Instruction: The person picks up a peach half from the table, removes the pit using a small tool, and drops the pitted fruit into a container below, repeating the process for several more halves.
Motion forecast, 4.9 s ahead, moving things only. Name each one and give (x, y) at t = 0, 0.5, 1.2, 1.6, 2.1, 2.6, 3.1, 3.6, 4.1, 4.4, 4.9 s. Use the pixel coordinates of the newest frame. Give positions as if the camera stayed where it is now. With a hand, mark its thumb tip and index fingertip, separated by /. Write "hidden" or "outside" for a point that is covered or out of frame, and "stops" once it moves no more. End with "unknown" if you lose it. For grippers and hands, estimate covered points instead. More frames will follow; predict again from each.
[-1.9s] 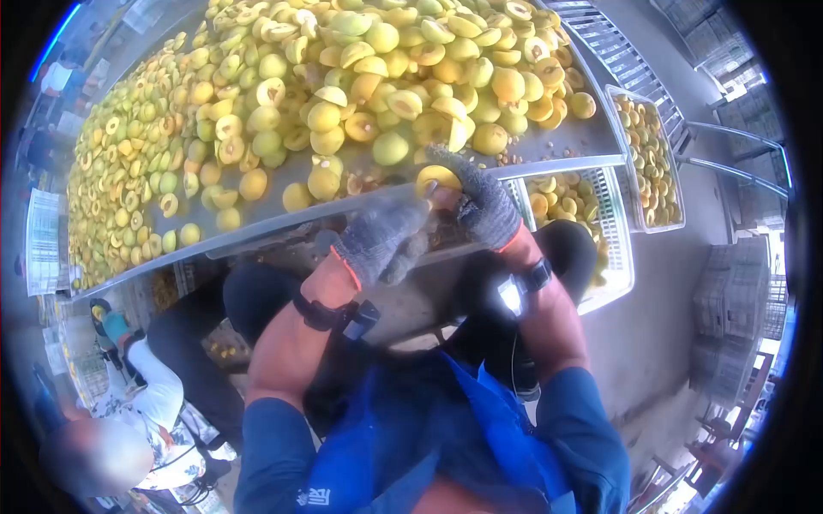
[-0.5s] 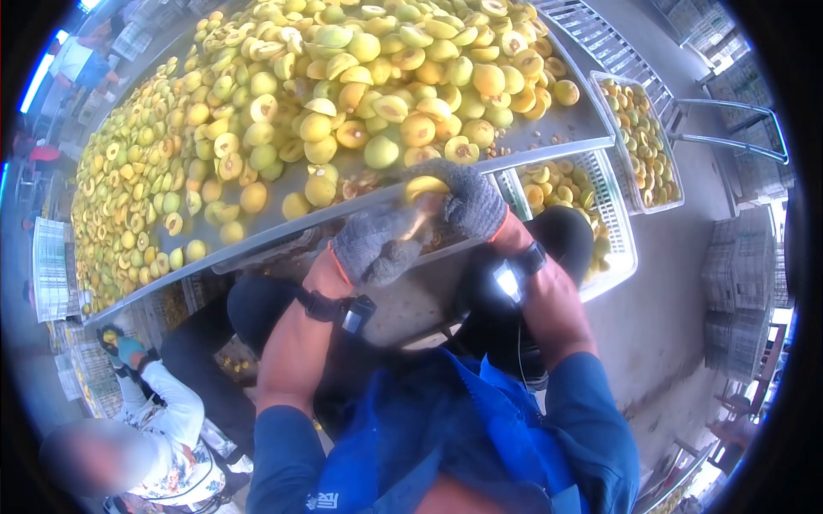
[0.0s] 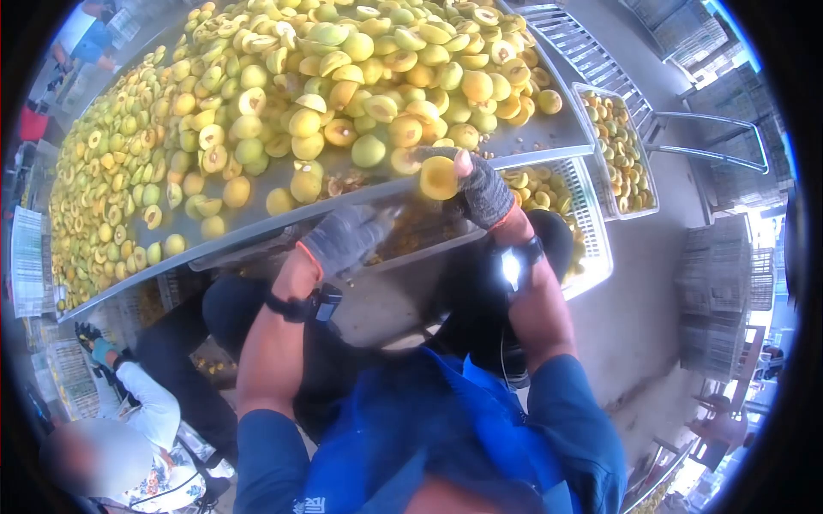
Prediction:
small pitting tool: (390, 215) (385, 210) (378, 204) (385, 185) (389, 189) (394, 192) (395, 194) (388, 190) (401, 197) (403, 217) (398, 227)
yellow-green peach half: (446, 152) (446, 152) (399, 155) (395, 168) (397, 171) (403, 175) (404, 177) (399, 171) (408, 177) (414, 191) (409, 189)
left hand: (390, 230)/(383, 232) (374, 242)/(361, 237) (383, 210)/(384, 200) (386, 196)/(388, 192) (392, 200)/(390, 188) (397, 204)/(397, 192) (398, 200)/(399, 197) (395, 197)/(396, 203) (402, 206)/(408, 203) (405, 216)/(410, 217) (394, 239)/(406, 221)
right hand: (455, 157)/(430, 162) (484, 153)/(488, 137) (407, 161)/(403, 129) (393, 180)/(393, 144) (395, 179)/(394, 147) (404, 183)/(398, 152) (405, 186)/(400, 156) (400, 184)/(398, 148) (411, 190)/(399, 158) (423, 206)/(404, 176) (415, 203)/(400, 169)

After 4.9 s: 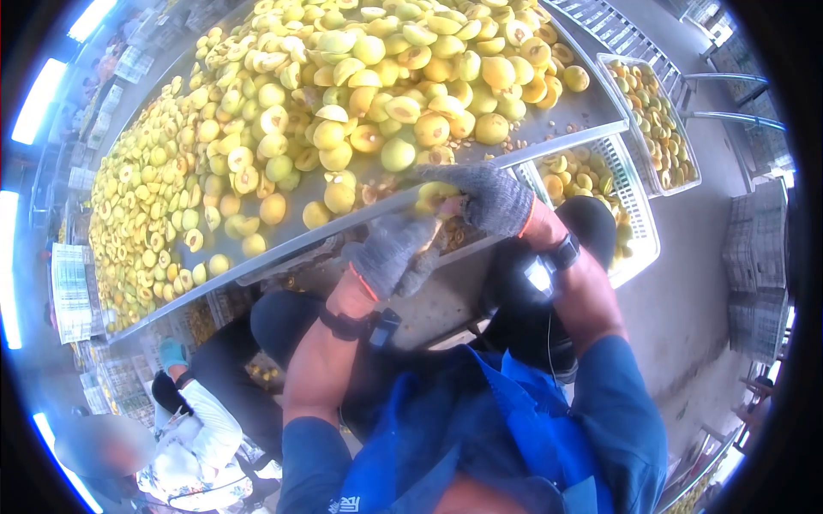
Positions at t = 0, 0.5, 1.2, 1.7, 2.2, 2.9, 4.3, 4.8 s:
small pitting tool: (431, 234) (435, 236) hidden hidden (393, 200) (398, 190) (415, 231) (416, 232)
yellow-green peach half: (436, 195) (443, 198) (546, 146) hidden hidden hidden hidden hidden
yellow-green peach half: (436, 158) (436, 158) (436, 158) (414, 168) (380, 168) (355, 187) (401, 195) (403, 197)
left hand: (428, 247)/(438, 227) (431, 218)/(449, 243) (406, 251)/(397, 249) (409, 250)/(399, 245) (392, 210)/(398, 213) (408, 208)/(408, 195) (412, 210)/(427, 225) (413, 215)/(431, 228)
right hand: (443, 209)/(425, 174) (452, 215)/(431, 184) (543, 155)/(538, 129) (431, 168)/(444, 154) (414, 167)/(411, 135) (406, 182)/(404, 148) (427, 205)/(406, 165) (429, 204)/(402, 165)

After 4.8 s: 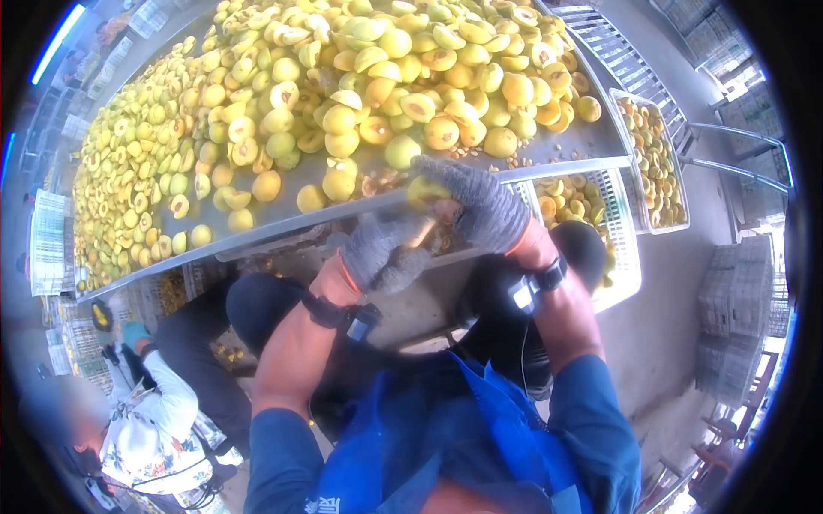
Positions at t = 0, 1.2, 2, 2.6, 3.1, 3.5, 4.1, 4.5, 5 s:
small pitting tool: (422, 231) (405, 245) hidden hidden hidden hidden (369, 230) (396, 210) (421, 204)
yellow-green peach half: (428, 193) (408, 208) hidden hidden hidden hidden hidden hidden hidden
golden peach half: (338, 185) (338, 185) (338, 185) (338, 185) (338, 185) (330, 184) (403, 191) (426, 195) (436, 196)
left hand: (423, 214)/(437, 230) (390, 226)/(413, 231) (384, 236)/(383, 226) (348, 265)/(341, 255) (347, 264)/(350, 261) (339, 268)/(340, 264) (369, 244)/(369, 238) (398, 217)/(398, 228) (423, 219)/(422, 225)
right hand: (439, 205)/(419, 162) (417, 230)/(404, 186) (537, 176)/(531, 153) (382, 217)/(383, 197) (390, 230)/(394, 213) (335, 194)/(313, 191) (401, 180)/(376, 168) (430, 171)/(402, 179) (422, 190)/(411, 186)

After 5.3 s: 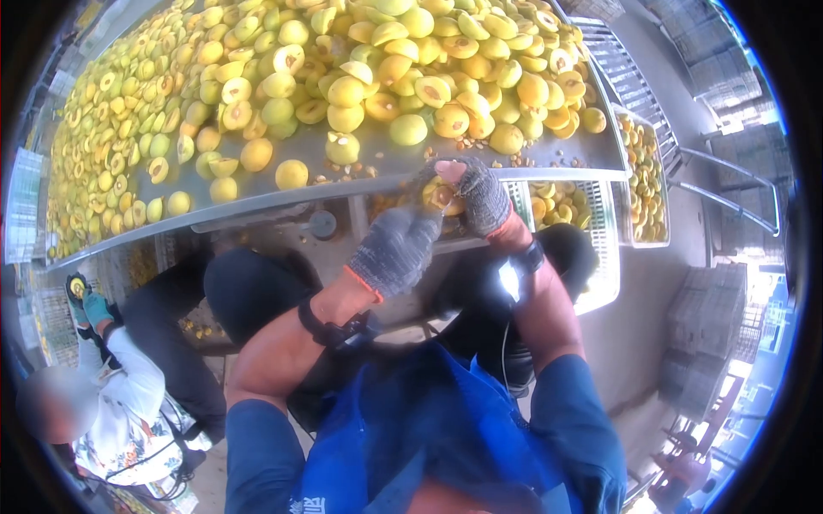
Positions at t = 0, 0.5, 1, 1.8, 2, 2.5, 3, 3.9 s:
small pitting tool: (437, 204) (446, 224) (436, 236) (433, 214) (436, 224) (433, 225) (423, 220) (408, 203)
golden peach half: (442, 195) (450, 214) (447, 210) (434, 197) (436, 193) (437, 188) (444, 177) hidden
left hand: (433, 221)/(432, 231) (445, 229)/(439, 255) (439, 222)/(446, 242) (429, 227)/(425, 243) (433, 221)/(438, 224) (424, 205)/(440, 229) (409, 201)/(436, 228) (421, 217)/(402, 205)
right hand: (439, 176)/(425, 181) (436, 188)/(432, 196) (439, 197)/(432, 179) (448, 167)/(425, 184) (451, 167)/(426, 182) (452, 170)/(432, 169) (449, 185)/(448, 153) (610, 188)/(621, 177)

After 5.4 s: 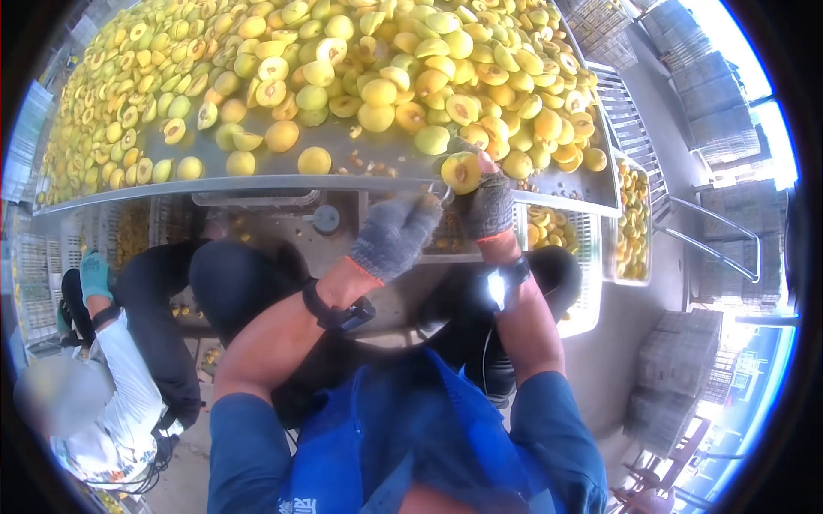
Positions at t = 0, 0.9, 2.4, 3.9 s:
small pitting tool: (435, 198) (455, 198) (447, 218) hidden
yellow peach half: (460, 172) (458, 186) (461, 186) (551, 198)
left hand: (433, 205)/(430, 219) (458, 207)/(446, 215) (451, 205)/(452, 223) (414, 237)/(402, 225)
right hand: (485, 155)/(459, 145) (476, 166)/(449, 182) (459, 201)/(468, 166) (543, 201)/(550, 182)

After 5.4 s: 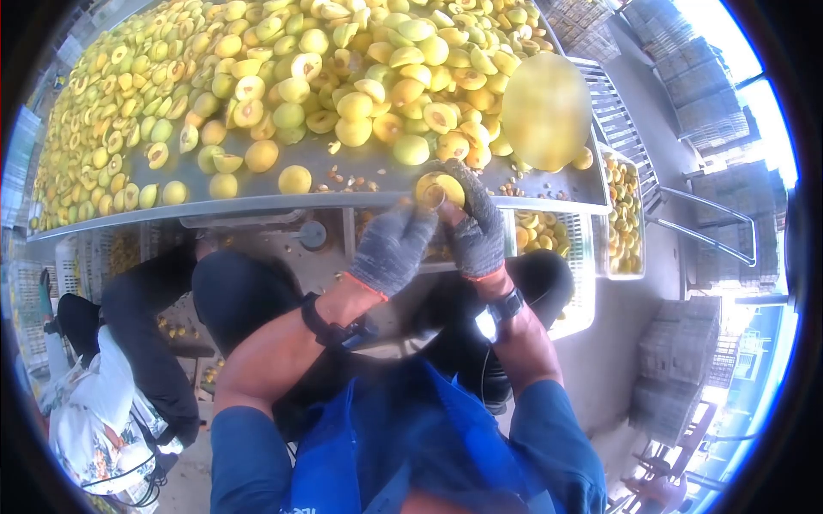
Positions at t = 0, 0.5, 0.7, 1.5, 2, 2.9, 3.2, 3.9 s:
small pitting tool: (431, 202) (443, 209) (447, 213) (450, 222) (456, 223) (445, 251) (447, 252) (439, 250)
yellow peach half: (440, 191) (448, 198) (451, 199) (454, 209) stops
left hand: (430, 209)/(424, 226) (442, 217)/(436, 228) (448, 215)/(440, 230) (443, 220)/(444, 242) (452, 226)/(454, 239) (442, 225)/(449, 240) (450, 232)/(450, 247) (437, 243)/(442, 250)
right hand: (441, 200)/(450, 167) (449, 206)/(455, 171) (455, 207)/(456, 173) (456, 215)/(450, 183) (458, 213)/(453, 180) (482, 204)/(460, 198) (483, 200)/(459, 193) (480, 214)/(462, 193)

